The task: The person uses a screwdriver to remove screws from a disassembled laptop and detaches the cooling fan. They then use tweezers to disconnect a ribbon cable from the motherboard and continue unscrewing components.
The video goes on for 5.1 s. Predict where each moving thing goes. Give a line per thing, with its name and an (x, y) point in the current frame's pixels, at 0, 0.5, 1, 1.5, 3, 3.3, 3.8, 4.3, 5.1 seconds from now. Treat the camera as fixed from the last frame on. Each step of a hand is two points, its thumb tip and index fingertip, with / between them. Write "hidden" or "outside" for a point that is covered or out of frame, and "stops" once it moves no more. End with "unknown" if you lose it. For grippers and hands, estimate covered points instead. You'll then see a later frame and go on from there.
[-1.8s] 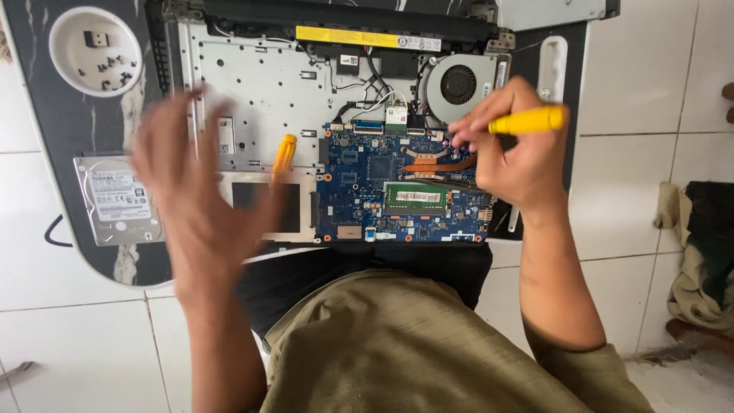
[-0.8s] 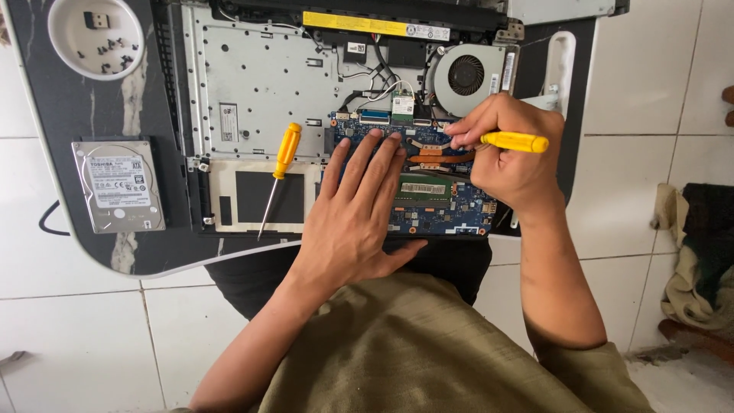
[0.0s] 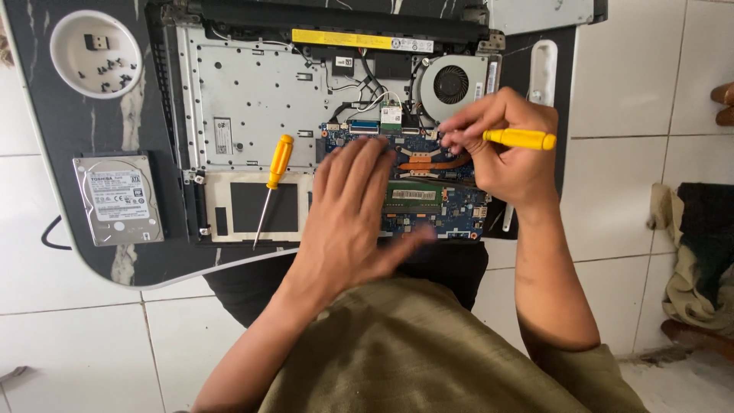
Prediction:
yellow-handled screwdriver: (507, 138) (494, 137) (456, 122) (487, 149) (454, 120) (488, 137) (471, 128) (483, 130) (534, 156)
left hand: (429, 225)/(393, 154) (389, 120)/(405, 134) (412, 126)/(401, 131) stops
right hand: (454, 125)/(471, 137) (457, 124)/(467, 136) (459, 125)/(449, 129) (463, 135)/(460, 152) (451, 135)/(450, 134) (467, 135)/(465, 142) (455, 135)/(456, 139) (449, 131)/(462, 139) (491, 129)/(511, 143)

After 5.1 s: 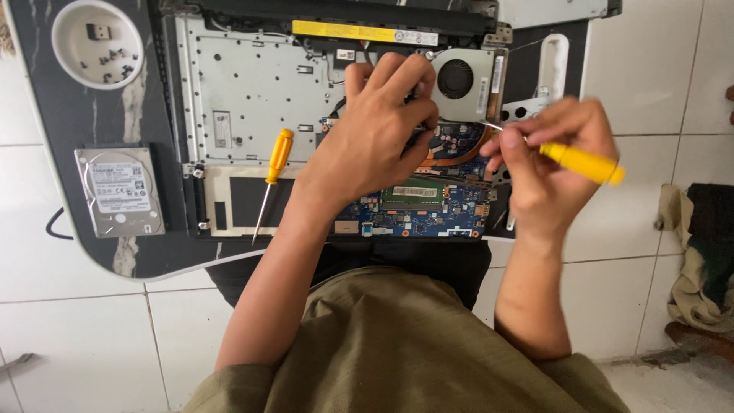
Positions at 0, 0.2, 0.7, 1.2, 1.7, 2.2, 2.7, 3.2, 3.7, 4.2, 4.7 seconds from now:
yellow-handled screwdriver: (560, 154) (560, 227) (462, 241) (450, 243) (454, 245) stops
left hand: (429, 123)/(420, 125) (429, 121)/(420, 128) (421, 136)/(417, 131) stops
right hand: (515, 124)/(535, 140) (539, 181)/(546, 190) (418, 232)/(443, 201) (402, 243)/(430, 208) (409, 250)/(435, 213) (408, 244)/(446, 233) (411, 240)/(448, 233) (413, 241)/(449, 234) (417, 242)/(451, 235) stops

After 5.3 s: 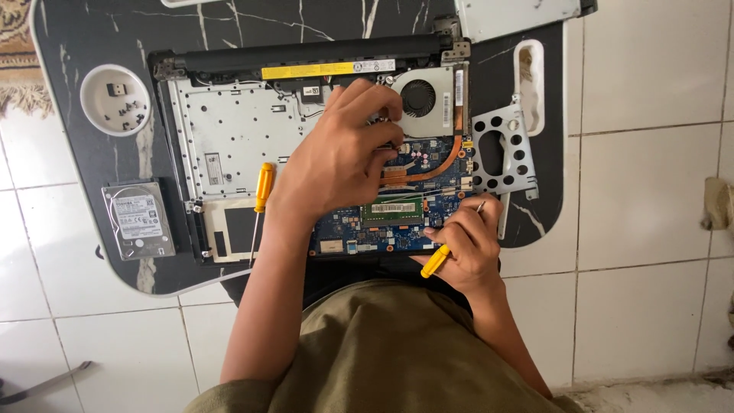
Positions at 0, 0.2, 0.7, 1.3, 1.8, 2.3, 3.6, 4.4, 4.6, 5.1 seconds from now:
yellow-handled screwdriver: (443, 252) (442, 253) (446, 257) (477, 273) (486, 274) (460, 144) (465, 141) (470, 144) (512, 134) (504, 148)
left hand: (381, 140)/(390, 151) (388, 135)/(393, 146) (267, 179)/(270, 182) (283, 281)/(174, 228) (292, 293)/(189, 247) (297, 290)/(210, 242) (305, 288)/(225, 253) (307, 288)/(228, 258) (302, 288)/(223, 253) (300, 285)/(221, 247)
right hand: (407, 248)/(444, 241) (408, 251)/(444, 242) (393, 279)/(441, 245) (428, 256)/(475, 217) (433, 262)/(479, 207) (424, 184)/(432, 93) (424, 167)/(440, 97) (422, 164)/(442, 92) (444, 154)/(472, 70) (442, 180)/(475, 83)

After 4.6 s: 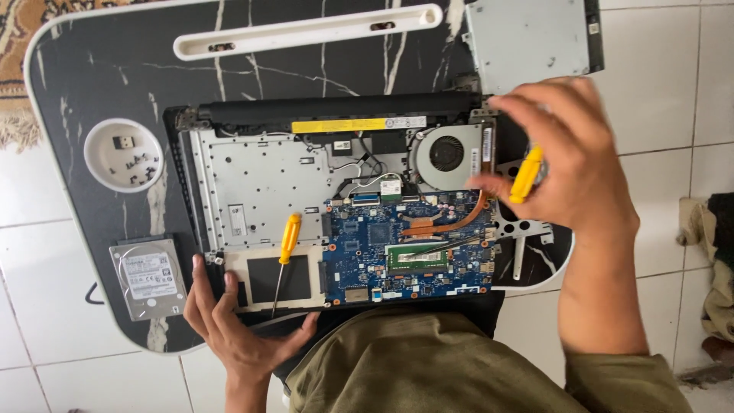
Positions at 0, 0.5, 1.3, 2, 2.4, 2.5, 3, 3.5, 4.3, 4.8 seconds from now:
yellow-handled screwdriver: (531, 166) (519, 177) (513, 161) hidden hidden hidden hidden hidden hidden hidden
right hand: (462, 182)/(493, 104) (457, 205)/(493, 114) (467, 188)/(497, 115) (444, 207)/(462, 112) (450, 188)/(467, 127) (451, 187)/(469, 126) (451, 188)/(457, 113) (451, 184)/(461, 118) stops

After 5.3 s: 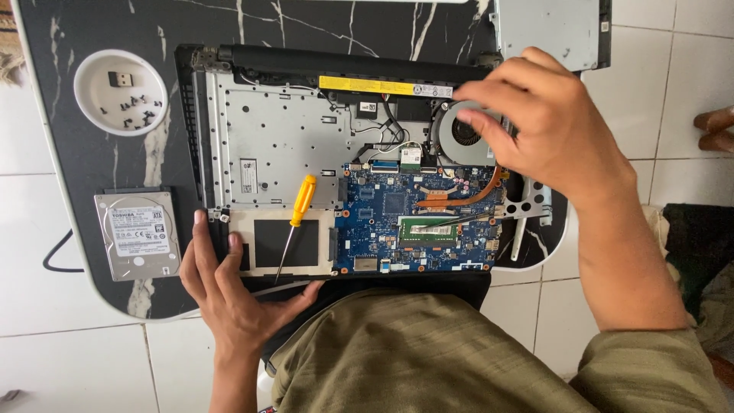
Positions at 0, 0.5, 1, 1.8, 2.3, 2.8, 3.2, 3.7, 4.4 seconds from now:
yellow-handled screwdriver: hidden hidden hidden hidden hidden hidden hidden (501, 143) (454, 250)
left hand: (323, 278)/(236, 242) (323, 279)/(239, 244) (323, 280)/(239, 248) (324, 282)/(239, 245) (323, 282)/(238, 244) (322, 282)/(238, 243) (321, 283)/(236, 245) (282, 274)/(234, 260) (461, 279)/(459, 262)
right hand: (475, 103)/(460, 98) (475, 76)/(449, 101) (469, 73)/(448, 99) (482, 72)/(451, 97) (486, 76)/(448, 100) (486, 82)/(453, 100) (473, 83)/(456, 84) (519, 141)/(520, 118) (464, 205)/(455, 209)

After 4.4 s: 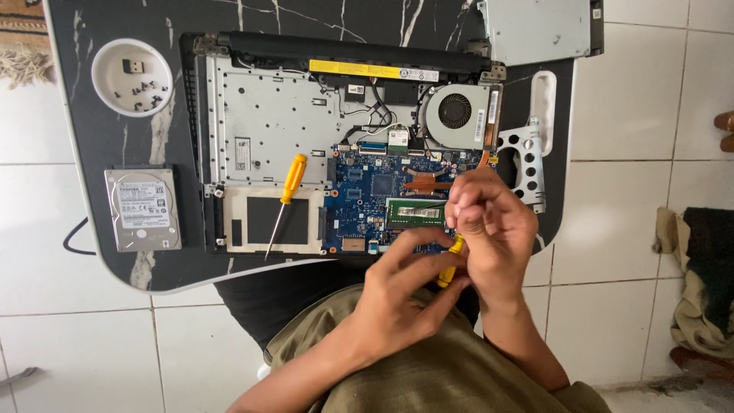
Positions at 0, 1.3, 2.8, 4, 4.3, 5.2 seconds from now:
yellow-handled screwdriver: (455, 250) (495, 152) (489, 142) (609, 217) (595, 225) (506, 86)
left hand: (463, 280)/(460, 262) (259, 212)/(239, 203) (260, 207)/(228, 191) (411, 76)/(421, 100) (415, 76)/(423, 93) (429, 90)/(428, 71)
right hand: (465, 207)/(457, 212) (475, 130)/(486, 144) (461, 124)/(483, 133) (587, 205)/(593, 204) (569, 214)/(575, 214) (486, 82)/(489, 85)

